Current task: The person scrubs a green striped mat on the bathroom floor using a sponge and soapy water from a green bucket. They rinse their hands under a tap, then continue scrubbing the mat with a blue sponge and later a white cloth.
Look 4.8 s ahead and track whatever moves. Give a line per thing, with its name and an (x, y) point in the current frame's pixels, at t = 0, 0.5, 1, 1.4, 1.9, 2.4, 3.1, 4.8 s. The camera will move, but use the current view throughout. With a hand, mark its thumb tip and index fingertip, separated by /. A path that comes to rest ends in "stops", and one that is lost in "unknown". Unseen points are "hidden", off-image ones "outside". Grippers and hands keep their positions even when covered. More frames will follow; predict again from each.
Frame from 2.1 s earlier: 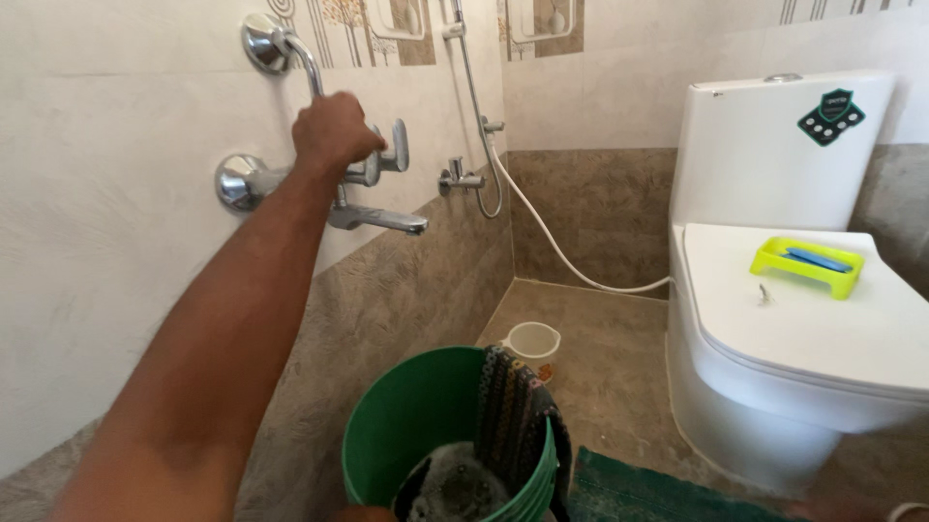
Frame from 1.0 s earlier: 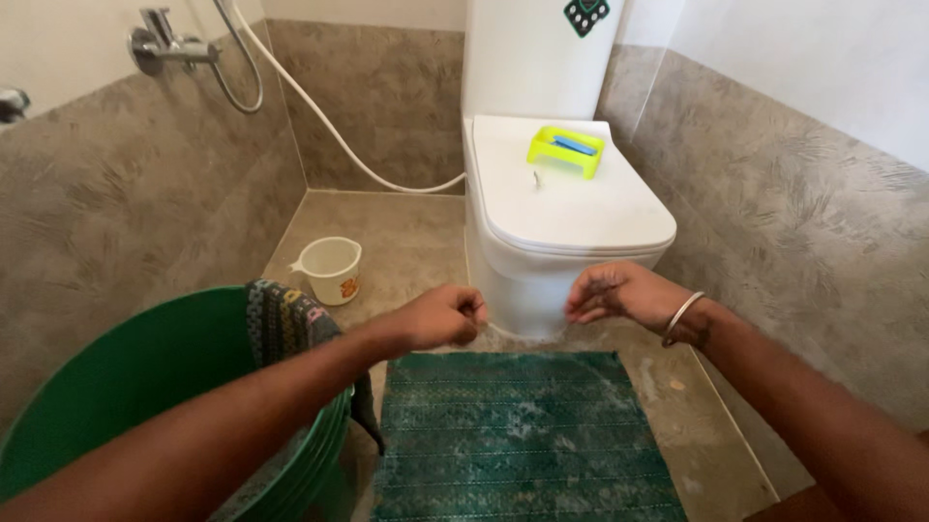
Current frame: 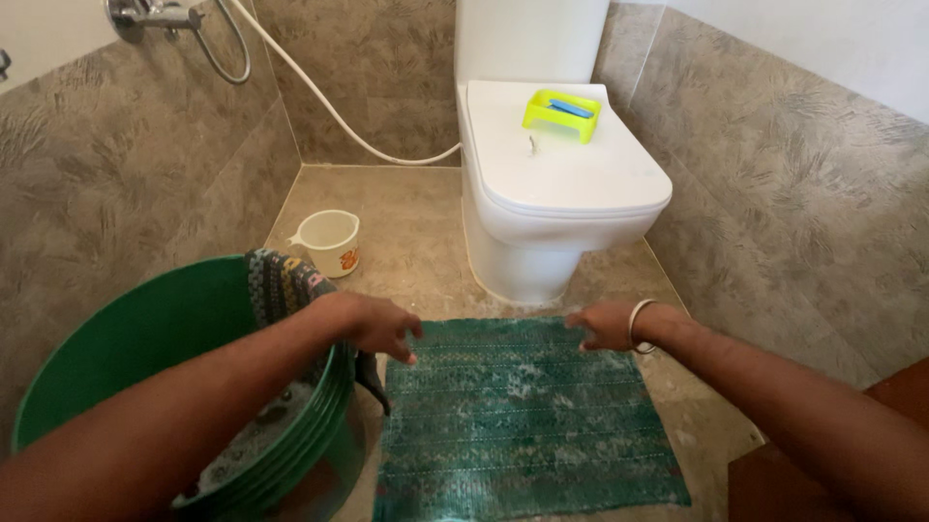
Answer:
left hand: (409, 364)/(417, 337) (408, 373)/(415, 343) (409, 375)/(417, 347) (413, 378)/(419, 351) (418, 382)/(421, 356) (411, 379)/(415, 352) (410, 364)/(415, 344) unknown
right hand: (584, 352)/(570, 325) (585, 353)/(571, 325) (584, 354)/(570, 325) (587, 348)/(575, 323) (583, 347)/(572, 319) (581, 349)/(568, 322) (586, 307)/(577, 297) (596, 108)/(599, 106)

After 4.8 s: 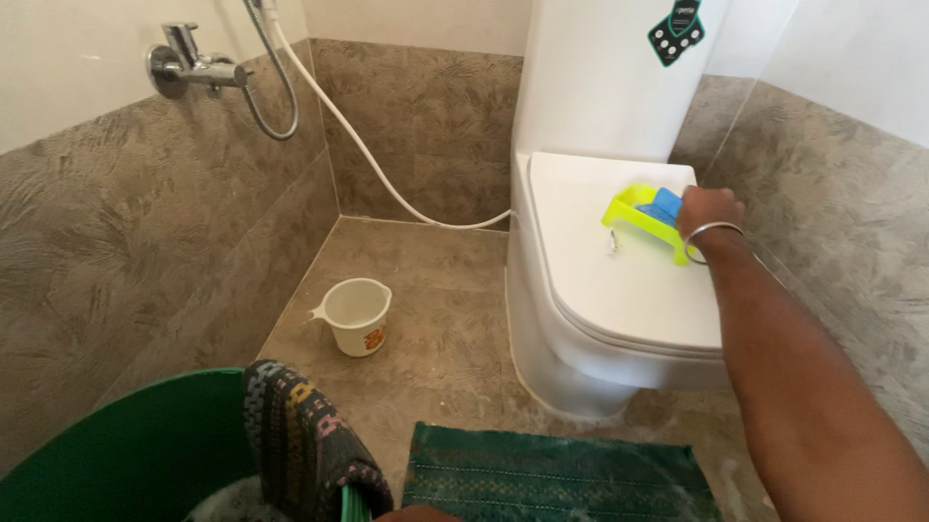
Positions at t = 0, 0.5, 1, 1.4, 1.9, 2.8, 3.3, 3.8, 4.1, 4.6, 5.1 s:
blue soap bar: (668, 204) (744, 221) outside outside outside outside outside outside outside (412, 471) (429, 414)
right hand: (686, 210)/(688, 207) (755, 219)/(752, 215) outside/(524, 492) outside outside outside outside outside outside (421, 486)/(408, 475) (435, 427)/(427, 409)

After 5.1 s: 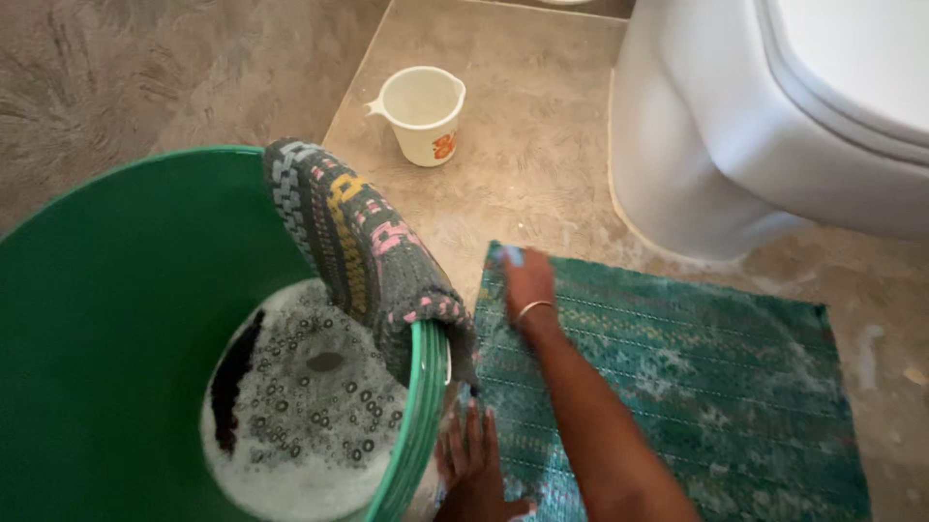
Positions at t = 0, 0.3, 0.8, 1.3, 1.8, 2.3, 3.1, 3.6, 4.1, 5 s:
blue soap bar: (512, 258) (520, 255) (525, 320) (590, 345) (560, 404) (561, 475) (538, 513) (604, 422) (582, 354) (611, 275)
left hand: (530, 503)/(481, 415) (529, 503)/(481, 412) (536, 507)/(484, 414) (534, 510)/(482, 415) (526, 486)/(480, 411) (514, 450)/(480, 406) (514, 455)/(478, 411) (517, 455)/(479, 409) (521, 456)/(483, 409) (513, 460)/(479, 415)
right hand: (513, 274)/(504, 254) (517, 276)/(507, 255) (533, 313)/(549, 309) (567, 362)/(568, 359) (565, 413)/(564, 400) (561, 482)/(564, 486) outside/(547, 497) (601, 447)/(614, 425) (587, 360)/(595, 359) (599, 289)/(600, 272)

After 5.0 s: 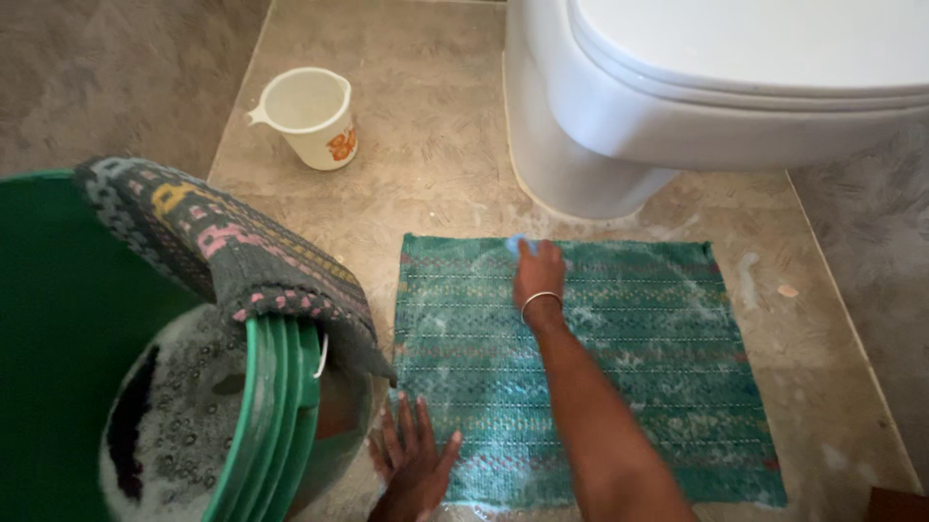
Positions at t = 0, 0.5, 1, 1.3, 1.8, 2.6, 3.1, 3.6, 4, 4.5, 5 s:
blue soap bar: (521, 246) (482, 275) (582, 284) (538, 329) (530, 370) (558, 394) (544, 456) (604, 467) (571, 461) (560, 478) (568, 420)
right hand: (513, 262)/(512, 245) (495, 275)/(504, 273) (588, 301)/(585, 279) (551, 344)/(547, 320) (541, 362)/(543, 345) (545, 400)/(564, 377) (542, 467)/(554, 444) (571, 474)/(590, 457) (562, 464)/(584, 444) (548, 497)/(565, 446) (560, 428)/(579, 394)

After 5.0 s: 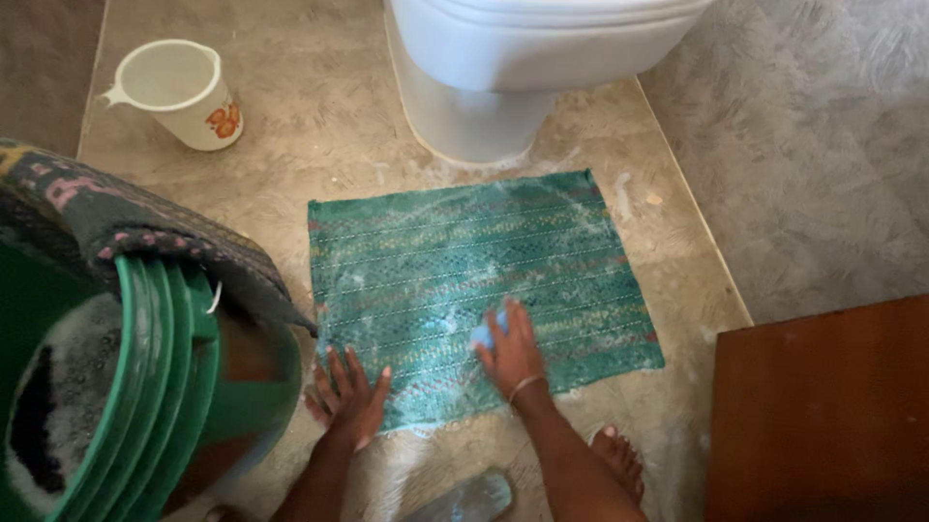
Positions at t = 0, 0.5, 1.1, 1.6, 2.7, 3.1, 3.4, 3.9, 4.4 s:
blue soap bar: (489, 331) (489, 308) (511, 309) (485, 309) (506, 218) (488, 199) (496, 200) (501, 259) (476, 281)
right hand: (483, 338)/(496, 306) (488, 297)/(502, 276) (483, 316)/(519, 287) (475, 335)/(492, 287) (490, 234)/(503, 208) (471, 215)/(486, 194) (483, 214)/(487, 196) (494, 283)/(493, 256) (472, 288)/(474, 278)

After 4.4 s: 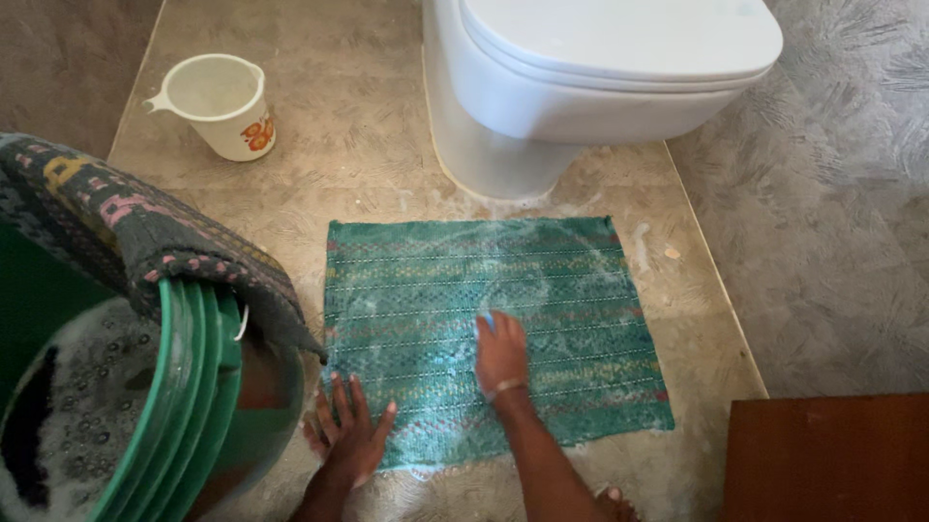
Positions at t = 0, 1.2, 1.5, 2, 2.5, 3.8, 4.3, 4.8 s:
blue soap bar: (488, 322) (518, 368) (518, 368) (514, 370) (497, 385) (602, 414) (567, 368) (503, 336)
green striped mat: (486, 334) (494, 338) (497, 341) (497, 348) (484, 358) (473, 344) stops
left hand: (395, 408)/(352, 378) (350, 396)/(325, 384) (364, 380)/(346, 375) (344, 356)/(340, 340) (352, 365)/(351, 343) (453, 447)/(424, 390) stops
right hand: (483, 330)/(485, 318) (509, 384)/(529, 363) (509, 383)/(532, 368) (502, 388)/(527, 371) (492, 402)/(512, 376) (589, 416)/(612, 401) (556, 370)/(566, 366) (506, 344)/(508, 332)

